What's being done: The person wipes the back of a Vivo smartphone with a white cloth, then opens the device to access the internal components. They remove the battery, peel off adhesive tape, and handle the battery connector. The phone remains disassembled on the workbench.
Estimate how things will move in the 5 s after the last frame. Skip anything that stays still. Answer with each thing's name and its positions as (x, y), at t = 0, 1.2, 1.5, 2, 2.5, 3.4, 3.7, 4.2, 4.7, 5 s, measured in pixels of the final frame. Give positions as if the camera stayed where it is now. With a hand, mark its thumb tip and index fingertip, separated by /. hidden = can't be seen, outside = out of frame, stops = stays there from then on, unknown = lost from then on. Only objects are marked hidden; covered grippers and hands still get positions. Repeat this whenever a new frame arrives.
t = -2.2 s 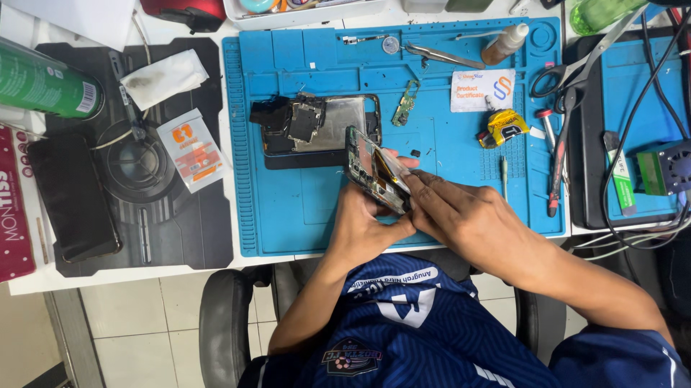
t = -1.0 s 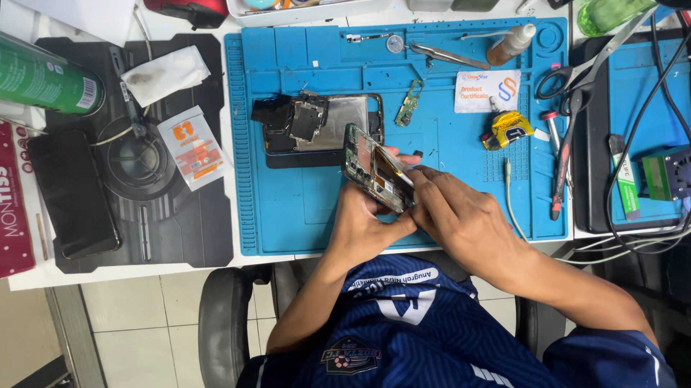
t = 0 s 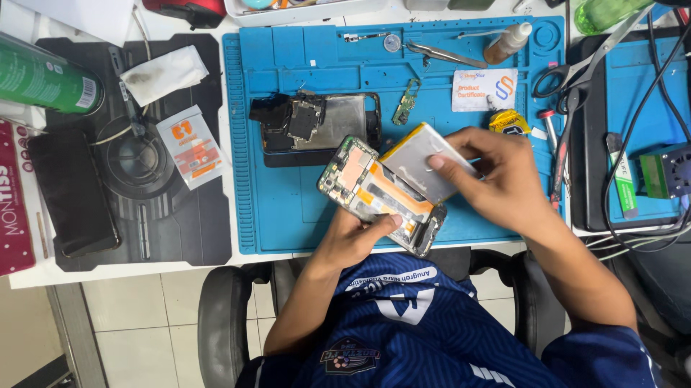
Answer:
opened smartphone frame: (382, 196) (343, 104) (343, 110) (326, 119) (321, 125) stops
silver phone battery with yellow edges: (428, 164) (482, 136) (458, 142) (409, 163) (403, 172) (394, 188) (387, 200) (421, 184) (426, 176) (421, 176)
left hand: (398, 218)/(401, 190) (357, 140)/(328, 62) (349, 149)/(308, 71) (312, 155)/(280, 87) (340, 197)/(303, 109) (381, 227)/(387, 224) (384, 244)/(390, 241) (398, 273)/(438, 238) (403, 249)/(425, 240) (410, 249)/(429, 224)
right hand: (438, 162)/(442, 155) (499, 136)/(490, 124) (480, 146)/(468, 133) (426, 170)/(419, 146) (422, 176)/(423, 155) (410, 208)/(406, 184) (451, 181)/(420, 180) (439, 185)/(430, 174) (453, 175)/(445, 163) (450, 174)/(438, 161)

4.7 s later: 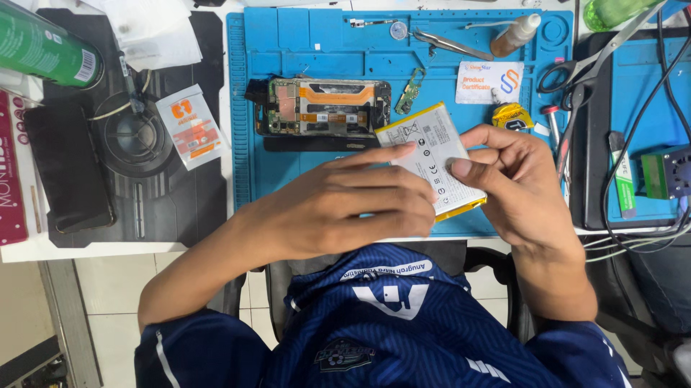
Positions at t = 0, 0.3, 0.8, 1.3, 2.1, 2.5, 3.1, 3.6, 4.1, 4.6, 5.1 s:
silver phone battery with yellow edges: (431, 165) (426, 164) (473, 158) (450, 134) (435, 135) (417, 130) (414, 124) (419, 126) (416, 127) (408, 128) (397, 174)
left hand: (405, 237)/(429, 227) (413, 237)/(433, 212) (402, 208)/(409, 146) (406, 174)/(408, 136) (408, 179)/(405, 146) (405, 171)/(389, 139) (404, 169)/(384, 139) (404, 170)/(389, 142) (395, 161)/(388, 129) (399, 166)/(381, 138) (403, 197)/(363, 185)
right hand: (457, 165)/(450, 153) (454, 165)/(443, 151) (480, 184)/(503, 153) (434, 213)/(432, 201) (434, 195)/(421, 193) (429, 192)/(422, 185) (427, 193)/(418, 180) (433, 196)/(421, 177) (446, 197)/(426, 183) (437, 179)/(437, 169) (461, 174)/(470, 152)

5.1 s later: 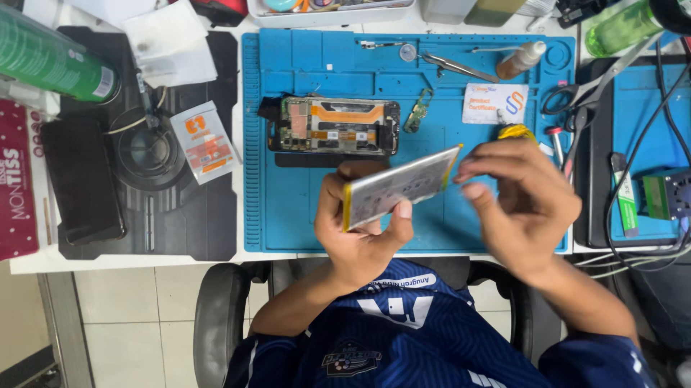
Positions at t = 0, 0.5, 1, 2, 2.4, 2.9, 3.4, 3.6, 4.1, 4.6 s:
silver phone battery with yellow edges: (399, 188) (384, 191) (388, 193) (370, 203) (372, 202) (374, 203) (373, 203) (371, 210) (377, 215) (381, 217)
left hand: (406, 210)/(367, 199) (401, 204)/(374, 178) (402, 219)/(382, 182) (400, 200)/(379, 186) (398, 198)/(378, 186) (402, 196)/(386, 188) (403, 201)/(382, 187) (402, 204)/(381, 191) (407, 206)/(388, 196) (412, 208)/(397, 196)
right hand: (461, 187)/(470, 166) (443, 186)/(446, 167) (434, 182)/(440, 169) (418, 202)/(429, 178) (418, 193)/(430, 170) (418, 196)/(424, 180) (418, 204)/(429, 190) (416, 209)/(428, 196) (415, 209)/(433, 198) (426, 219)/(437, 195)

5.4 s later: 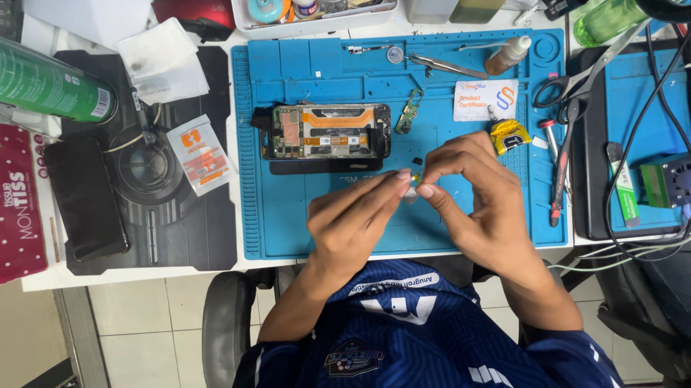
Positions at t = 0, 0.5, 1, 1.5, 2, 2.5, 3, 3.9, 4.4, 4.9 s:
silver phone battery with yellow edges: (378, 199) (377, 197) (376, 195) (378, 186) (378, 185) (394, 189) (389, 216) (402, 212) (396, 215) (385, 211)
strip of yellow adhesive tape: hidden hidden hidden (414, 164) (415, 169) (416, 185) (416, 207) (412, 204) (406, 208) (393, 196)
left hand: (402, 187)/(402, 171) (402, 187)/(404, 173) (401, 185)/(403, 167) (396, 181)/(411, 166) (397, 181)/(402, 168) (399, 189)/(402, 175) (392, 205)/(394, 195) (402, 209)/(401, 194) (395, 199)/(388, 190) (381, 200)/(377, 180)
right hand: (417, 189)/(428, 181) (419, 192)/(435, 161) (416, 188)/(423, 175) (420, 177)/(421, 177) (424, 161)/(410, 170) (418, 172)/(411, 184) (423, 191)/(411, 206) (416, 196)/(410, 200) (406, 192)/(401, 199) (393, 210)/(394, 193)

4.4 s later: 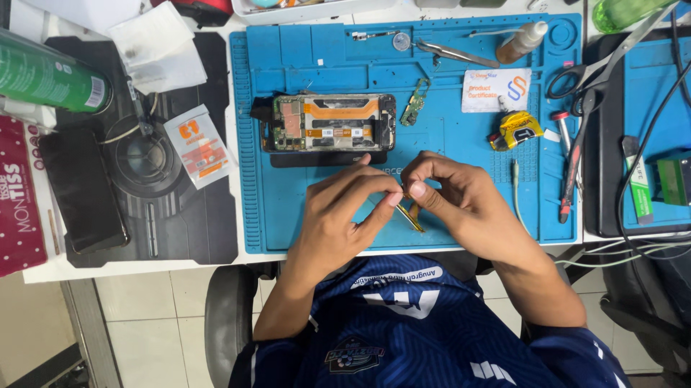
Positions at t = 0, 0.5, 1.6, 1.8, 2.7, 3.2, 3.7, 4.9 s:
silver phone battery with yellow edges: (402, 212) (391, 208) (389, 211) (387, 207) (368, 183) (398, 213) (400, 189) (413, 177)
strip of yellow adhesive tape: (412, 205) (399, 192) (389, 197) (387, 195) (419, 183) (421, 186) (422, 188) (441, 190)
left hand: (401, 197)/(394, 188) (386, 198)/(383, 177) (382, 191)/(378, 188) (376, 186)/(375, 187) (360, 185)/(352, 154) (408, 210)/(411, 183) (384, 182)/(391, 168) (404, 200)/(396, 186)
right hand: (412, 189)/(407, 196) (399, 207)/(400, 190) (396, 197)/(398, 194) (401, 192)/(400, 192) (437, 183)/(435, 181) (425, 214)/(432, 207) (437, 193)/(437, 185) (471, 186)/(471, 176)

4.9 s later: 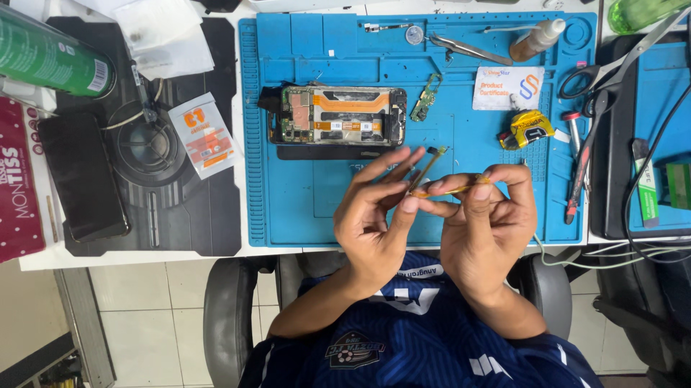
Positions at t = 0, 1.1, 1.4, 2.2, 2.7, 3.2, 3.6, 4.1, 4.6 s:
silver phone battery with yellow edges: (423, 175) (429, 179) (432, 179) (433, 183) (432, 183) (429, 171) (426, 170) (411, 178) (406, 185)
strip of yellow adhesive tape: (451, 189) (446, 190) (446, 192) (457, 197) (460, 186) (461, 172) (460, 173) (445, 175) (442, 175)
left hand: (413, 199)/(406, 184) (400, 190)/(396, 181) (401, 191)/(397, 182) (409, 193)/(405, 189) (397, 185)/(398, 183) (409, 187)/(401, 178) (401, 183)/(398, 174) (386, 183)/(389, 175) (385, 176)/(381, 177)
right hand: (482, 186)/(482, 176) (470, 186)/(474, 177) (471, 193)/(474, 188) (473, 200)/(479, 196) (470, 192)/(475, 185) (467, 180)/(472, 172) (464, 182)/(468, 173) (448, 180)/(452, 174) (442, 181)/(447, 173)

